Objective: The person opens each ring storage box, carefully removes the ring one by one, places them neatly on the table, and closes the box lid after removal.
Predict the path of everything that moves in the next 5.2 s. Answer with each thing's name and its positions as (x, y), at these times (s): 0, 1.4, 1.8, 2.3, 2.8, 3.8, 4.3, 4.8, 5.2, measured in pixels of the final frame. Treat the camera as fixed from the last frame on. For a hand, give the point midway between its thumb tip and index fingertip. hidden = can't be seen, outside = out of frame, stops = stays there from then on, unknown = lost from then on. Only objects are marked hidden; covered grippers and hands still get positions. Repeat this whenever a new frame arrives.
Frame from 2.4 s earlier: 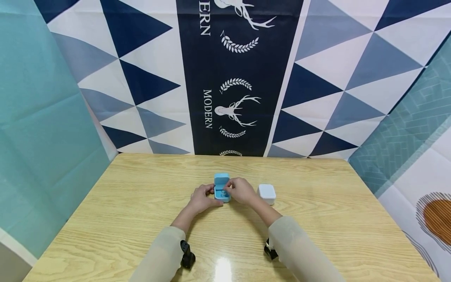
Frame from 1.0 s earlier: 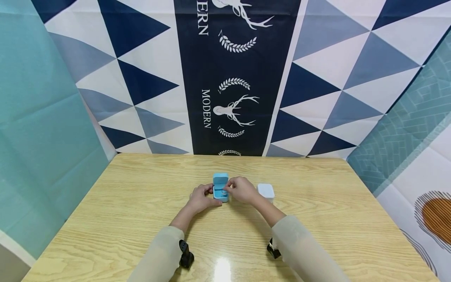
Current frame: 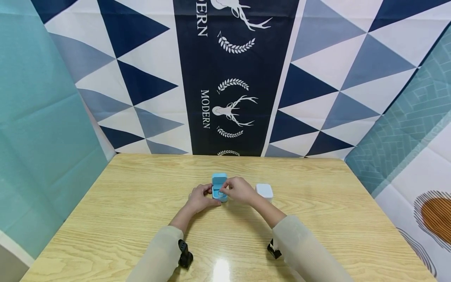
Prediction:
small metal ring: (219, 194) (219, 200) (219, 201) (219, 203) (218, 205) (217, 208) (217, 211) (216, 213) (216, 214)
right hand: (227, 192) (227, 197) (225, 199) (225, 202) (224, 204) (224, 208) (224, 210) stops

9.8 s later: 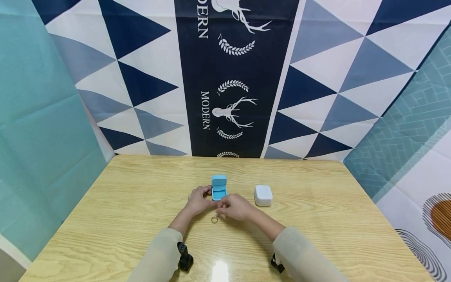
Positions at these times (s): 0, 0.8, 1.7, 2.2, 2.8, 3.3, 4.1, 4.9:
right hand: (225, 212) (228, 205) (235, 182) (233, 173) (231, 172) (229, 175) stops

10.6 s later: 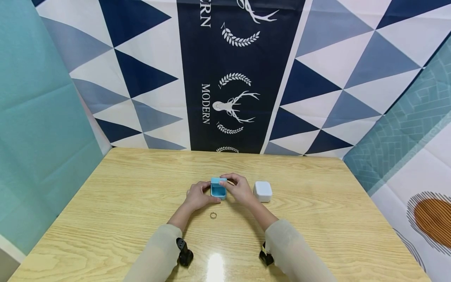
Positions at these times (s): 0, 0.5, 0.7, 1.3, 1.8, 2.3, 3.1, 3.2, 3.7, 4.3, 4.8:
right hand: (227, 179) (228, 180) (227, 180) (227, 181) (226, 181) (227, 182) (227, 182) (227, 183) (227, 185) (225, 190) (225, 191)

